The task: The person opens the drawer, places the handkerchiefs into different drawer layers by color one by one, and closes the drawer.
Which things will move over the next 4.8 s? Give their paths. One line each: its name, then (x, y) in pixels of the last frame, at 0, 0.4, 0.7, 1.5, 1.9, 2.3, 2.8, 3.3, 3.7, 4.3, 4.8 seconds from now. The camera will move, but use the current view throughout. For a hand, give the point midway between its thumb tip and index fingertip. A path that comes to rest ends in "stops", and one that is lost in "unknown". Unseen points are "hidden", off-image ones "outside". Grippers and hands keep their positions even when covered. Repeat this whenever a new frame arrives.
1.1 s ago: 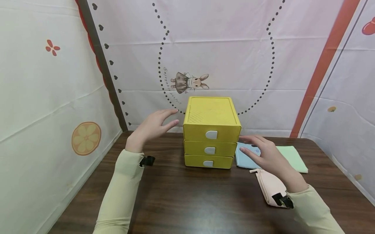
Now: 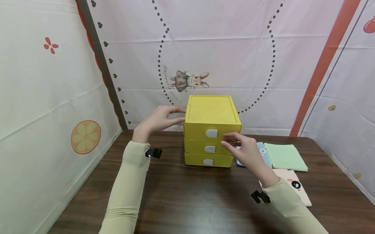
yellow drawer with white handle: (212, 131) (212, 131) (212, 131) (212, 131) (212, 131) (212, 133) (213, 137) (213, 141) (214, 143) (214, 147) (214, 150)
right hand: (220, 141) (217, 138) (215, 139) (213, 139) (214, 139) (214, 142) (214, 148) (215, 153) (215, 157) (216, 163) (217, 167)

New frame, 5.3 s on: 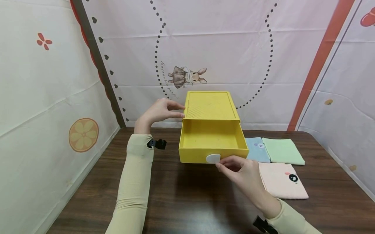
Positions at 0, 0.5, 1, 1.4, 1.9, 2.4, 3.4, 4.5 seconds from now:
right hand: (216, 167) (216, 169) (216, 170) (216, 169) (218, 169) (232, 174) (260, 170) (281, 169)

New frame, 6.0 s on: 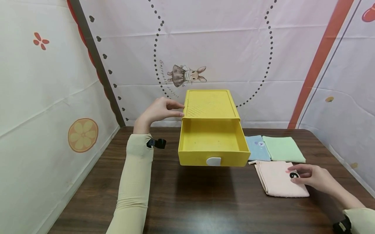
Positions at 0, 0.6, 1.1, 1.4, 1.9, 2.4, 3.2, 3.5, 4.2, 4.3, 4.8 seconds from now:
folded pink handkerchief: (281, 179) (281, 178) (281, 179) (280, 179) (279, 178) (279, 175) (285, 168) (289, 164) (295, 152) (295, 151) (290, 140)
right hand: (288, 176) (287, 175) (286, 175) (285, 176) (285, 173) (284, 168) (290, 160) (295, 155) (302, 144) (302, 142) (300, 131)

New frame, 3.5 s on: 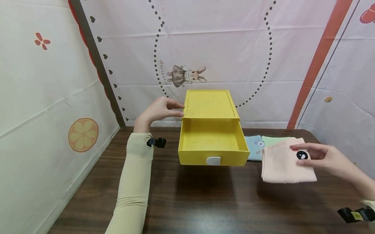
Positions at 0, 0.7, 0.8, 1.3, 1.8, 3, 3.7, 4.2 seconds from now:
folded pink handkerchief: (287, 162) (291, 151) (292, 149) (289, 139) (284, 129) (270, 119) (250, 122) (239, 124)
right hand: (294, 155) (300, 144) (300, 142) (299, 131) (294, 120) (279, 110) (256, 111) (244, 114)

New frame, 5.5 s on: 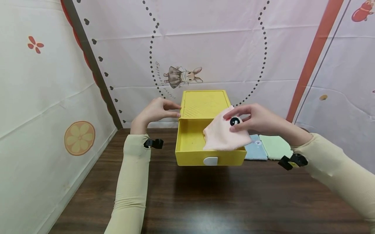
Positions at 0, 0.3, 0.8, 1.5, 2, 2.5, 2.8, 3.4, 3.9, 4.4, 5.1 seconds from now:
folded pink handkerchief: (226, 132) (227, 133) (226, 134) (221, 136) (220, 138) (216, 138) (215, 138) (212, 138) (210, 139) stops
right hand: (225, 126) (228, 128) (231, 129) (227, 133) (226, 138) (223, 137) (221, 136) (219, 136) stops

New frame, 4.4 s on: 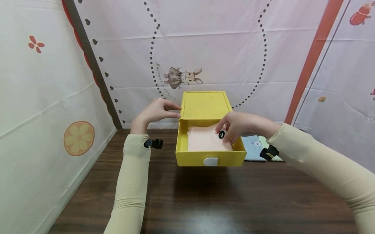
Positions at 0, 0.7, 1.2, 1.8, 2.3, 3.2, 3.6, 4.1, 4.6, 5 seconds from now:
right hand: (218, 140) (218, 139) (217, 138) (220, 136) (222, 132) (225, 135) (226, 143) (227, 155) (222, 168) (218, 173)

